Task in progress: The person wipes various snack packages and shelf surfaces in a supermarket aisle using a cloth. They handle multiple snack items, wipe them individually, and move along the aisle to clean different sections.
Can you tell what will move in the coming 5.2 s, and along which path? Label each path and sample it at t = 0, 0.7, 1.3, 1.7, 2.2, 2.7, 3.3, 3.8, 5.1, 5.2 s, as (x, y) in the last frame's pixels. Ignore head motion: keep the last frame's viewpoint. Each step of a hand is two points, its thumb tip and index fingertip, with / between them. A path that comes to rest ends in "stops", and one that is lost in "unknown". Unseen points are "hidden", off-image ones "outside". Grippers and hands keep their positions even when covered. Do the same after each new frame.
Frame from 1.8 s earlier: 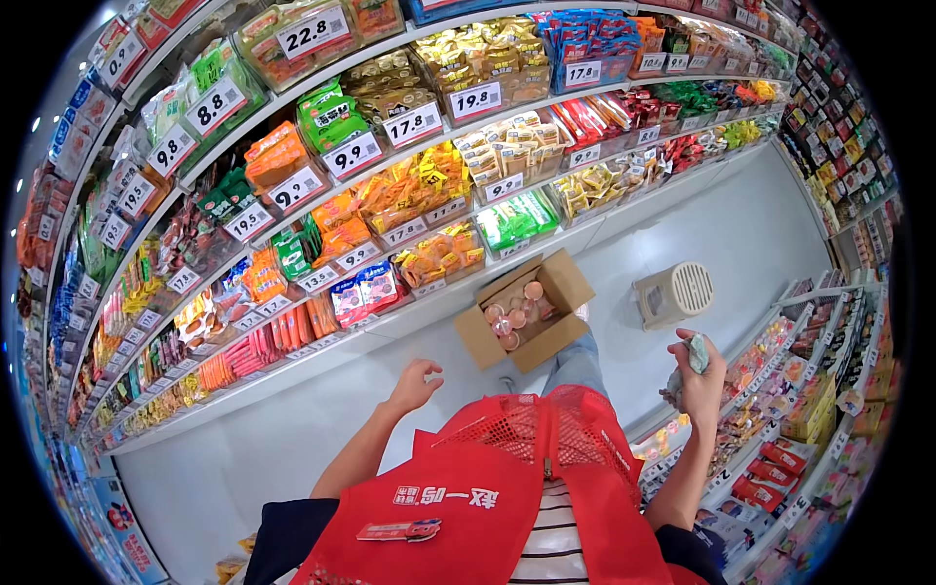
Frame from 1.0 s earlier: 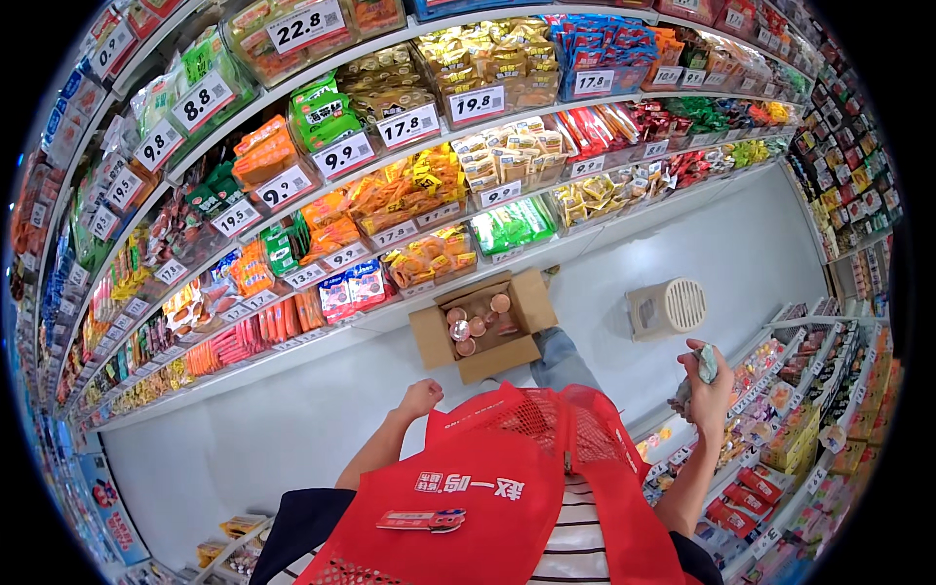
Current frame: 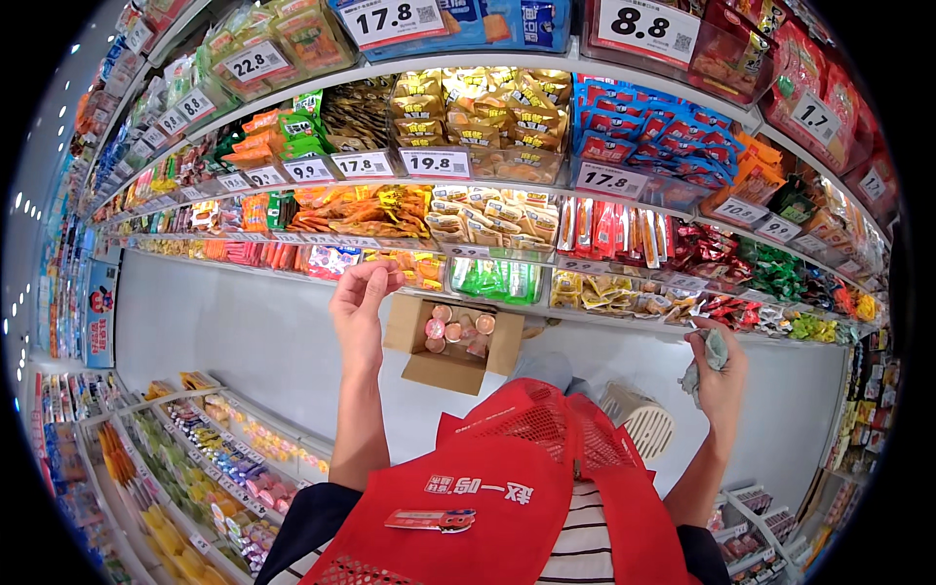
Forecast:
gray-green cleaning cloth: (711, 352) (725, 258) outside outside outside outside outside outside outside outside
left hand: (380, 269)/(386, 266) (403, 147)/(402, 130) outside outside outside outside outside outside outside outside
right hand: (693, 340)/(695, 326) (701, 255)/(702, 227) outside outside outside outside outside outside outside outside

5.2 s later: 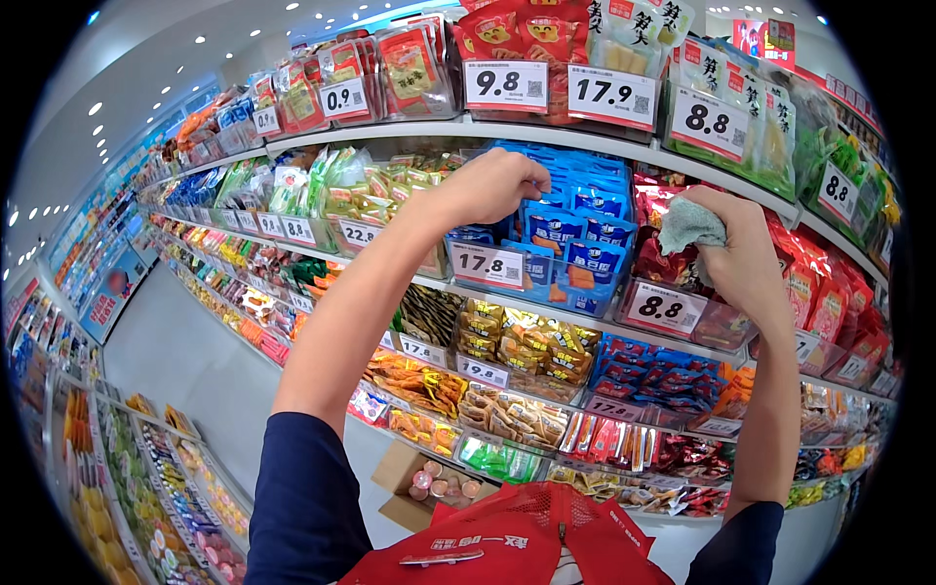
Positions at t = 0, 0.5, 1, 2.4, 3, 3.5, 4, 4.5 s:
gray-green cleaning cloth: (689, 227) (726, 267) (721, 305) (743, 417) (735, 423) (729, 426) (720, 430) (714, 430)
blue snack packet: (546, 199) (536, 205) (539, 201) (541, 198) (524, 190) (529, 212) (548, 228) (557, 225)
left hand: (534, 193)/(539, 187) (522, 193)/(527, 188) (522, 195)/(533, 192) (512, 192)/(532, 183) (505, 169)/(506, 163) (494, 183)/(513, 172) (511, 226)/(538, 214) (512, 232)/(539, 217)
right hand: (705, 239)/(679, 199) (732, 279)/(709, 236) (728, 325)/(704, 276) (734, 417)/(733, 391) (733, 427)/(727, 396) (724, 427)/(723, 402) (714, 432)/(714, 405) (710, 430)/(708, 407)

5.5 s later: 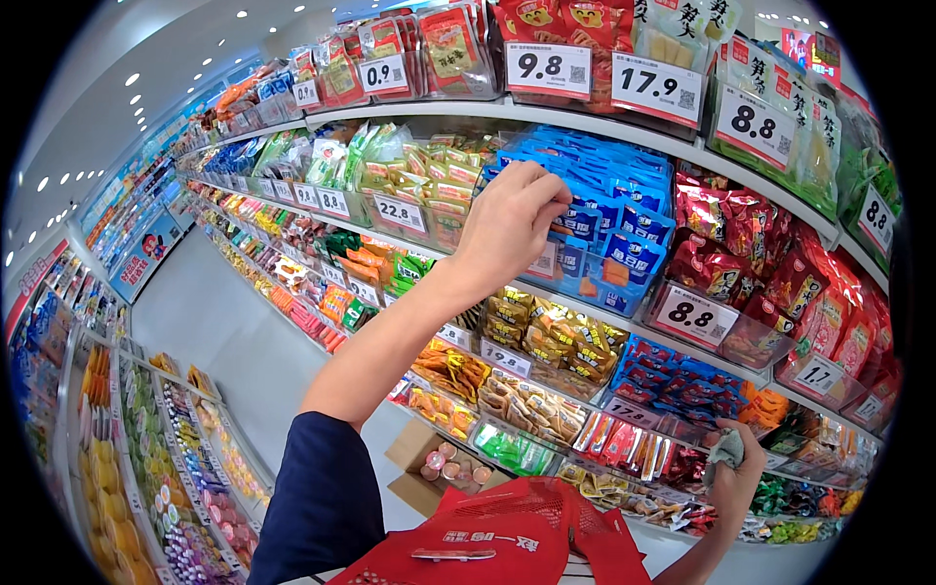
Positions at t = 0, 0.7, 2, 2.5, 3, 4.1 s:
gray-green cleaning cloth: (725, 452) (720, 440) (643, 393) (576, 380) (456, 352) (527, 366)
left hand: (558, 208)/(561, 199) (560, 349)/(579, 332) (453, 414)/(454, 406) (411, 148)/(419, 141) (503, 142)/(510, 136) (518, 151)/(520, 160)
right hand: (723, 460)/(721, 427) (717, 443)/(714, 421) (644, 401)/(628, 375) (551, 368)/(546, 338) (475, 363)/(446, 314) (535, 372)/(516, 327)

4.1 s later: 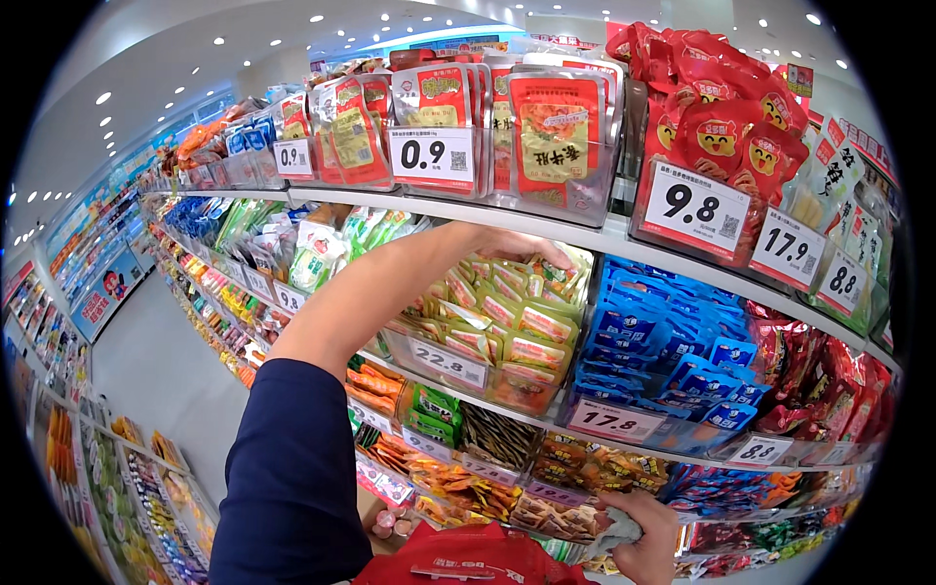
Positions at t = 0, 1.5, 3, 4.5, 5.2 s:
gray-green cleaning cloth: (617, 531) (591, 532) (570, 315) (572, 266) (584, 263)
stack of green-edged orange snack packets: (556, 271) (555, 277) (490, 293) (533, 311) (528, 314)
left hand: (576, 264)/(566, 268) (541, 289)/(561, 268) (479, 297)/(495, 265) (523, 334)/(542, 235) (498, 323)/(503, 260)
right hand: (621, 531)/(605, 496) (591, 538)/(583, 500) (560, 334)/(552, 287) (571, 298)/(569, 246) (597, 284)/(581, 250)

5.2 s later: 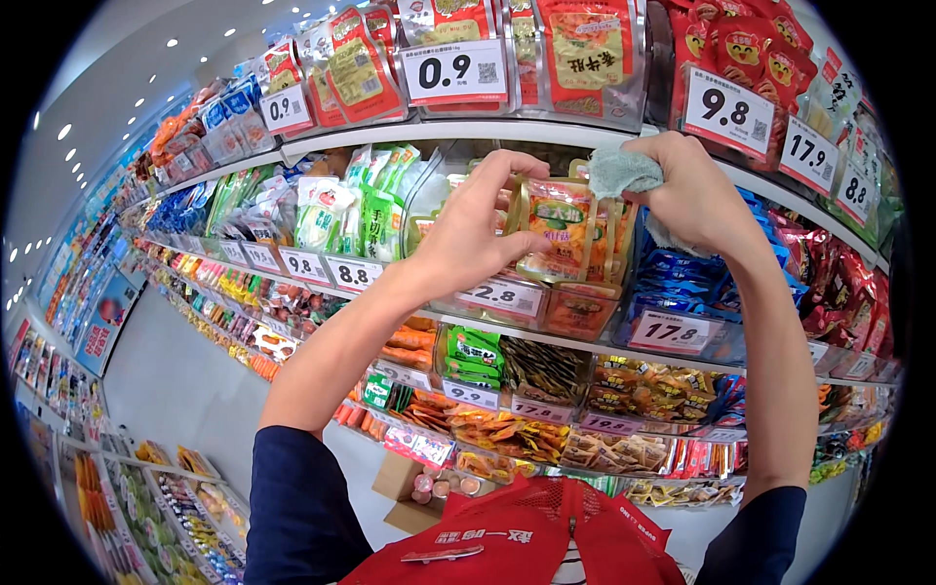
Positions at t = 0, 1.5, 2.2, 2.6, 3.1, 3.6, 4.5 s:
gray-green cleaning cloth: (623, 173) (590, 186) (604, 200) (607, 202) (617, 202) (618, 232) (649, 263)
stack of green-edged orange snack packets: (573, 231) (587, 248) (567, 243) (568, 245) (577, 240) (571, 243) (563, 252)
green-edged orange snack packet: (556, 230) (537, 215) (436, 176) (445, 188) (462, 211) (455, 216) (449, 214)
left hand: (545, 244)/(543, 175) (515, 193)/(497, 200) (419, 173)/(418, 170) (427, 192)/(435, 179) (451, 200)/(454, 190) (453, 209)/(453, 201) (481, 162)/(486, 159)
right hand: (641, 192)/(617, 161) (590, 217)/(584, 188) (603, 231)/(595, 199) (606, 228)/(597, 202) (630, 229)/(607, 199) (645, 249)/(619, 222) (672, 276)/(649, 232)

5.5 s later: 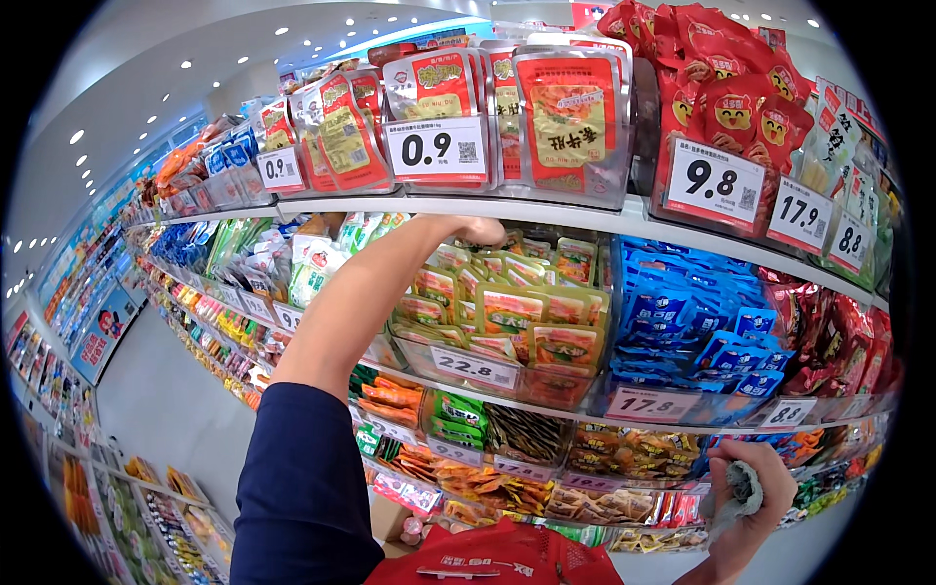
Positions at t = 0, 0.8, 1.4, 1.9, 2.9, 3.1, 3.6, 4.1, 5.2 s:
gray-green cleaning cloth: (739, 491) (728, 496) (719, 501) (712, 493) (559, 292) (553, 294) (613, 286) (604, 297) (609, 299)
few green-edged orange snack packets: hidden (491, 233) (496, 237) (493, 246) (452, 288) (479, 322) (554, 325) (553, 326) (532, 320)
left hand: (495, 238)/(503, 214) (492, 249)/(500, 225) (477, 249)/(484, 229) (459, 247)/(473, 232) (429, 269)/(465, 226) (462, 293)/(491, 265) (531, 298)/(570, 272) (536, 305)/(537, 265) (473, 293)/(465, 280)
right hand: (712, 460)/(730, 444) (701, 467)/(717, 453) (695, 470)/(710, 457) (685, 463)/(701, 452) (522, 325)/(534, 288) (518, 328)/(534, 301) (594, 318)/(598, 285) stops

